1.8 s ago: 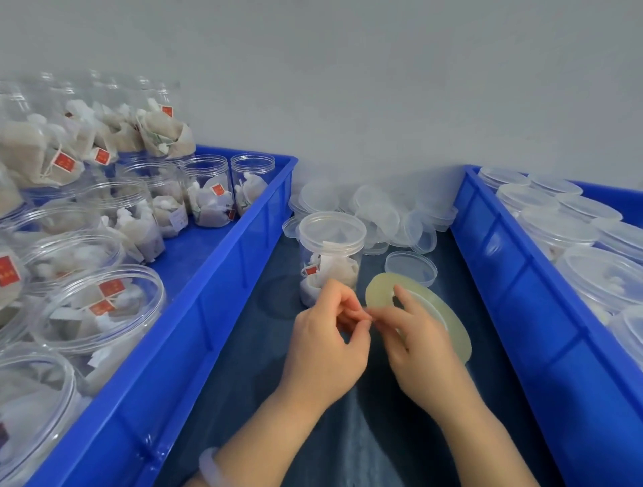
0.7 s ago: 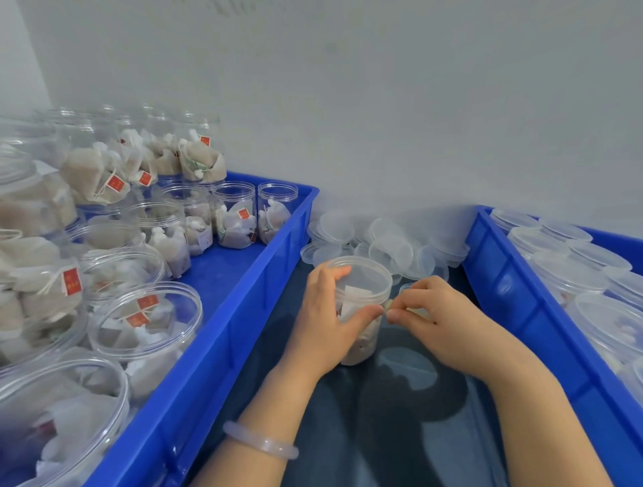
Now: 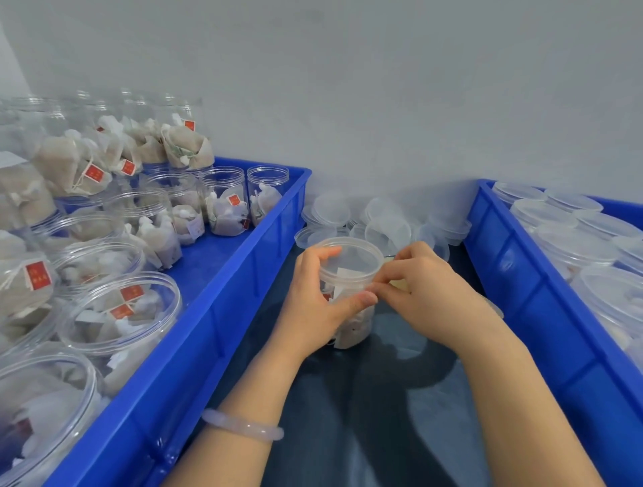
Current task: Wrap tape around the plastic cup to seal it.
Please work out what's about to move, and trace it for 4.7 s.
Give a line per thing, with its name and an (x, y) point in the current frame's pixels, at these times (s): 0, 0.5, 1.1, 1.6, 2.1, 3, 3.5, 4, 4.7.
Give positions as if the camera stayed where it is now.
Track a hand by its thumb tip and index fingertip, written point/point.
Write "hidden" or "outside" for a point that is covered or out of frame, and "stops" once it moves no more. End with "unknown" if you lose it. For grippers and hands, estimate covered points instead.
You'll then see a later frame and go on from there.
clear plastic cup of tea bags: (346, 292) (341, 293) (342, 295) (342, 296) (343, 287) (334, 296) (337, 300) (325, 303) (345, 333)
roll of clear yellowish tape: (427, 293) (413, 286) (421, 300) (431, 314) (429, 317) (414, 297) (410, 293) (411, 306) (419, 293)
left hand: (376, 295)/(346, 250) (364, 288)/(338, 253) (365, 288)/(340, 253) (384, 302)/(357, 254) (379, 279)/(378, 281) (355, 292)/(327, 244) (375, 304)/(334, 250) (351, 294)/(319, 242) (347, 308)/(345, 255)
right hand: (365, 284)/(364, 290) (353, 281)/(372, 294) (367, 284)/(368, 290) (393, 285)/(373, 291) (393, 292)/(367, 288) (364, 291)/(365, 301) (360, 289)/(362, 299) (365, 311)/(359, 261) (371, 294)/(365, 257)

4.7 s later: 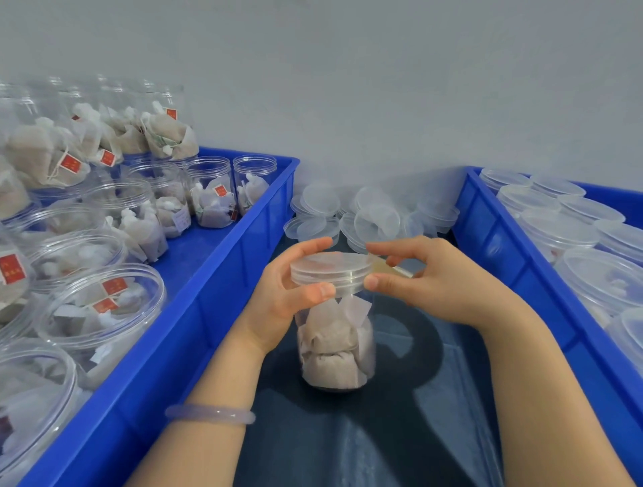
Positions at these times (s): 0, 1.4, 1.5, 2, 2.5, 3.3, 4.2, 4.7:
clear plastic cup of tea bags: (334, 320) (325, 328) (328, 327) (326, 303) (338, 305) (329, 310) (323, 309) (332, 320)
roll of clear yellowish tape: (407, 278) (414, 305) (417, 313) (404, 313) (433, 310) (423, 309) (419, 311) (417, 320)
left hand: (335, 294)/(333, 243) (334, 293)/(330, 252) (333, 291)/(327, 250) (345, 245)/(300, 225) (367, 282)/(319, 229) (352, 279)/(319, 233) (345, 286)/(316, 235) (353, 297)/(329, 246)
right hand: (359, 280)/(353, 244) (342, 286)/(346, 268) (340, 284)/(335, 268) (319, 272)/(334, 264) (349, 303)/(341, 276) (349, 290)/(352, 269) (350, 285)/(344, 259) (342, 299)/(341, 264)

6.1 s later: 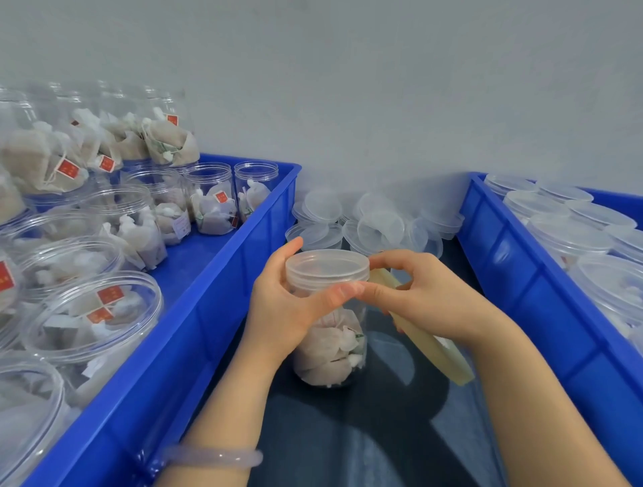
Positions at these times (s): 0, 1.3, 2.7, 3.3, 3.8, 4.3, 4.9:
clear plastic cup of tea bags: (329, 318) (331, 319) (337, 325) (328, 333) (331, 330) (330, 311) (338, 302)
roll of clear yellowish tape: (421, 325) (424, 321) (424, 327) (412, 314) (461, 329) (416, 327) (421, 334)
left hand: (354, 293)/(306, 231) (342, 317)/(325, 249) (371, 306)/(389, 254) (367, 309)/(370, 290) (369, 294)/(371, 294) (361, 278)/(358, 277) (369, 255)/(363, 264)
right hand: (344, 289)/(348, 276) (358, 312)/(347, 265) (359, 297)/(361, 259) (370, 315)/(375, 319) (387, 302)/(387, 313) (382, 328)/(385, 338) (344, 339)/(347, 334)

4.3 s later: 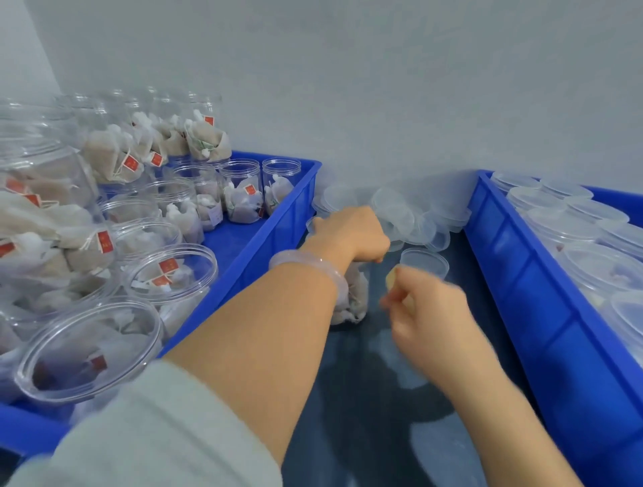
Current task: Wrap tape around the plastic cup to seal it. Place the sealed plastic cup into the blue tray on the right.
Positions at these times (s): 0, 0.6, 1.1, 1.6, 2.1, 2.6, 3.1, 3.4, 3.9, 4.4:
clear plastic cup of tea bags: (348, 283) (353, 279) (353, 271) (354, 271) (588, 150) outside outside stops
roll of clear yellowish tape: (418, 298) (424, 311) (434, 314) stops
left hand: (374, 260)/(371, 258) (381, 242)/(376, 250) (341, 207)/(352, 225) (335, 222)/(350, 220) (543, 84)/(576, 62) outside (590, 232)/(594, 238) (358, 180)/(365, 177) (274, 198)/(282, 173) (277, 175)/(277, 173)
right hand: (390, 298)/(392, 305) (357, 313)/(360, 310) (371, 232)/(367, 223) (381, 238)/(370, 223) outside/(619, 64) outside (642, 228)/(625, 220) (370, 174)/(360, 168) (288, 193)/(283, 177) (288, 195)/(290, 179)

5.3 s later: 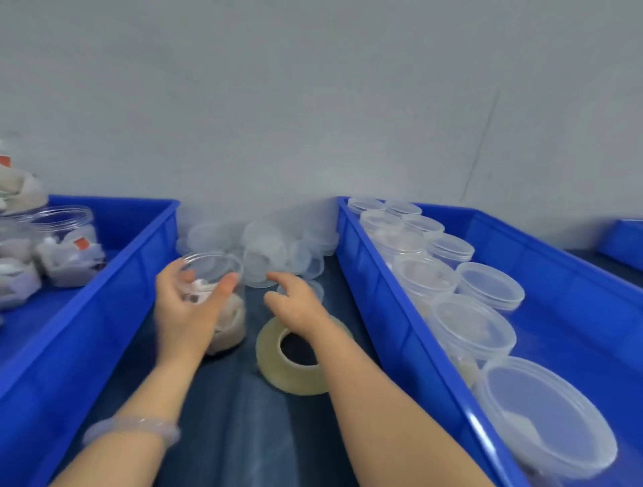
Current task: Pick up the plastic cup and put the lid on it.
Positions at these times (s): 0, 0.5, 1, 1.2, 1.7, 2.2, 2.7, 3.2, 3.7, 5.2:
roll of clear yellowish tape: (303, 352) (303, 352) (303, 352) (303, 352) (303, 352) (303, 352) (303, 352) (303, 352) (303, 352) (296, 338)
clear plastic cup of tea bags: (214, 304) (217, 319) (219, 331) (219, 334) (219, 339) (222, 338) (226, 336) (227, 331) (217, 322) (210, 308)
translucent round plastic lid: (305, 291) (296, 287) (224, 288) (210, 294) (207, 299) (211, 300) (219, 295) (222, 294) (213, 288) (208, 280)
left hand: (234, 275)/(194, 257) (226, 297)/(194, 273) (233, 317)/(210, 279) (228, 314)/(217, 284) (243, 334)/(227, 289) (240, 324)/(225, 295) (250, 331)/(242, 294) (256, 319)/(248, 297) (243, 308)/(214, 283) (251, 354)/(246, 365)
right hand: (267, 296)/(265, 274) (282, 290)/(285, 294) (229, 264)/(223, 266) (182, 293)/(184, 273) (181, 329)/(163, 290) (180, 320)/(163, 289) (184, 328)/(203, 277) (184, 328)/(209, 266) (176, 317)/(231, 253) (257, 353)/(273, 313)

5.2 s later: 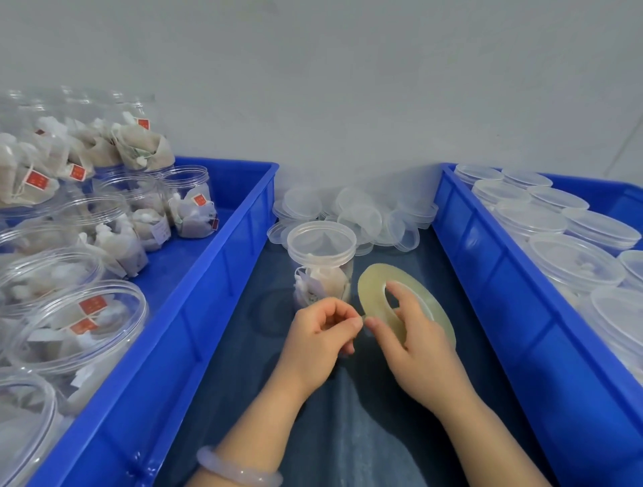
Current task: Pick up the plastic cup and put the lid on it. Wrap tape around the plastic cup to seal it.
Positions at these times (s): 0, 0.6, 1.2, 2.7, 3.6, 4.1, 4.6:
roll of clear yellowish tape: (406, 310) (409, 317) (423, 304) (403, 284) (390, 261) (388, 261) (397, 269)
clear plastic cup of tea bags: (323, 269) (323, 269) (323, 269) (320, 278) (318, 283) (321, 291) (316, 292)
translucent round plastic lid: (321, 241) (321, 241) (321, 241) (319, 244) (317, 247) (323, 255) (318, 253)
left hand: (359, 319)/(357, 329) (372, 330)/(378, 315) (346, 298)/(355, 285) (334, 268)/(331, 241) (349, 278)/(329, 213) (351, 290)/(348, 229) (356, 286)/(357, 233)
right hand: (367, 319)/(379, 282) (370, 329)/(359, 331) (377, 297)/(376, 298) (350, 268)/(349, 252) (358, 272)/(352, 244) (343, 269)/(336, 242) (349, 271)/(345, 256)

